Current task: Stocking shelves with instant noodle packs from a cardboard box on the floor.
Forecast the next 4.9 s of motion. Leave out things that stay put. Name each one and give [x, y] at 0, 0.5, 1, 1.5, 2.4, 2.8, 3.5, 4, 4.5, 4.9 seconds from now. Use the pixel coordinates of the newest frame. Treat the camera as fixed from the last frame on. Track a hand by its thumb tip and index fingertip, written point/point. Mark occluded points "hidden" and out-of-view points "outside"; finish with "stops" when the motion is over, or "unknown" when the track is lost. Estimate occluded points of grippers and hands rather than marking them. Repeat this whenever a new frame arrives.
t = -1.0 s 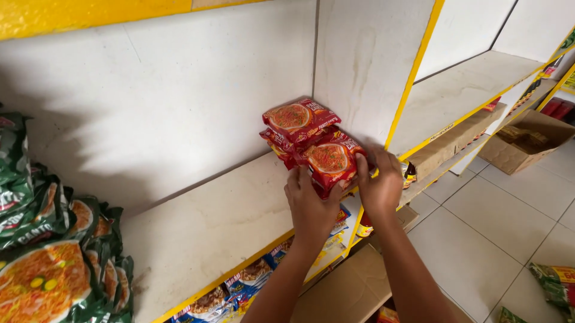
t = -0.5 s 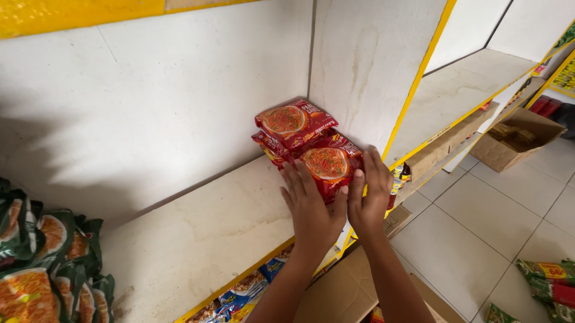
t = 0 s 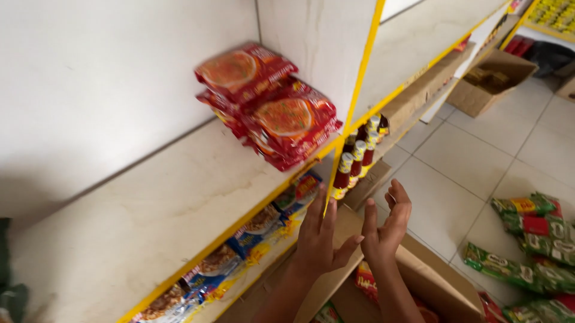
red pancit canton noodle pack: hidden [427, 312] [427, 312] [415, 313] outside outside [313, 156] [263, 102] [271, 102] [271, 104]
left hand: [358, 235]/[329, 197] [387, 285]/[379, 256] [398, 315]/[392, 300] [399, 316]/[392, 304] outside outside/[366, 319] [323, 213]/[266, 170] [270, 128]/[216, 101] [271, 120]/[227, 92] [256, 132]/[186, 104]
right hand: [371, 200]/[393, 183] [410, 277]/[427, 267] [427, 322]/[434, 322] outside outside [395, 320]/[406, 320] [341, 200]/[350, 144] [288, 120]/[276, 75] [295, 116]/[287, 75] [300, 108]/[305, 66]

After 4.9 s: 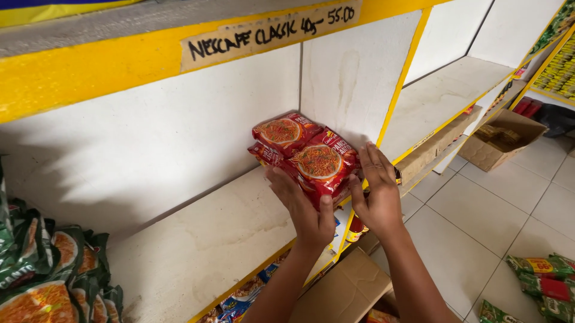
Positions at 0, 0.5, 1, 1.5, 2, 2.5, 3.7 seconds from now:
red pancit canton noodle pack: outside outside outside outside outside outside [392, 311]
left hand: [327, 194]/[280, 170] [380, 314]/[344, 267] outside/[389, 321] outside outside outside outside/[366, 307]
right hand: [355, 177]/[361, 149] [384, 245]/[408, 223] outside/[442, 322] outside outside outside outside/[421, 316]

